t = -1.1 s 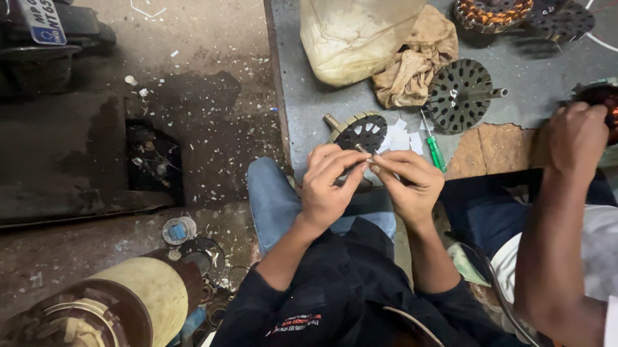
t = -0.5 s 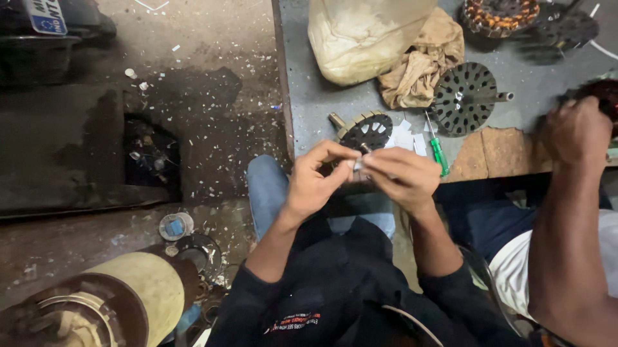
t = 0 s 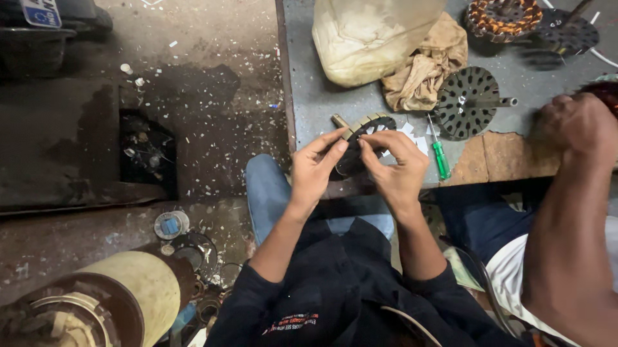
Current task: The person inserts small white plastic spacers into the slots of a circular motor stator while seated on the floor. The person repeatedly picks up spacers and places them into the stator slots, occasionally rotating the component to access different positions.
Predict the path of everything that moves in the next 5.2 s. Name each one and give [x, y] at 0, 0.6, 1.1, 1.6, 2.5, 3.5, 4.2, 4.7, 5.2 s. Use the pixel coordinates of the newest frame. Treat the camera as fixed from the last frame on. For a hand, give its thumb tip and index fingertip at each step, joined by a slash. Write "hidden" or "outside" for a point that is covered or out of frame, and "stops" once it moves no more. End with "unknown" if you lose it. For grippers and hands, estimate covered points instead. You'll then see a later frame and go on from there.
black slotted motor stator with shaft and white inserts: [364, 143] [363, 142] [341, 145] [343, 148] [367, 140] [364, 140] [360, 141] stops
small white plastic spacer: [421, 144] [421, 144] [421, 144] [420, 136] [389, 152] [370, 137] [364, 133] [358, 133] [358, 129]
left hand: [343, 145]/[346, 129] [343, 145]/[344, 130] [332, 133]/[327, 120] [340, 138]/[330, 123] [372, 160]/[371, 149] [346, 137]/[348, 120] [342, 137]/[347, 122] [339, 138]/[342, 123] [346, 141]/[344, 121]
right hand: [363, 143]/[367, 135] [363, 144]/[368, 135] [439, 139]/[441, 128] [415, 143]/[419, 133] [382, 164]/[385, 152] [372, 141]/[378, 135] [363, 140]/[367, 130] stops

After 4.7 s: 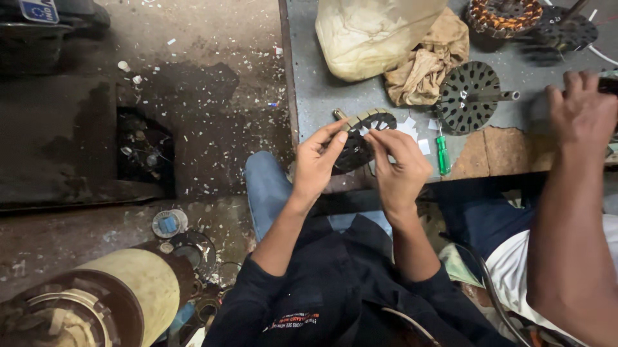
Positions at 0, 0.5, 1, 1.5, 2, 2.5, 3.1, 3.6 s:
black slotted motor stator with shaft and white inserts: [363, 138] [362, 138] [350, 145] [364, 137] [364, 137] [364, 137] [358, 136] [358, 137]
small white plastic spacer: [424, 147] [424, 147] [421, 147] [441, 152] [388, 152] [367, 153] [357, 138] [355, 130]
left hand: [343, 137]/[347, 122] [350, 140]/[349, 121] [349, 136]/[337, 115] [355, 133]/[339, 104] [382, 159]/[379, 148] [365, 156]/[362, 151] [337, 134]/[341, 121] [338, 138]/[341, 125]
right hand: [369, 137]/[377, 127] [369, 139]/[374, 130] [422, 155]/[424, 139] [438, 155]/[446, 149] [390, 161]/[395, 149] [378, 166]/[376, 154] [361, 141]/[366, 134] [356, 134]/[361, 126]

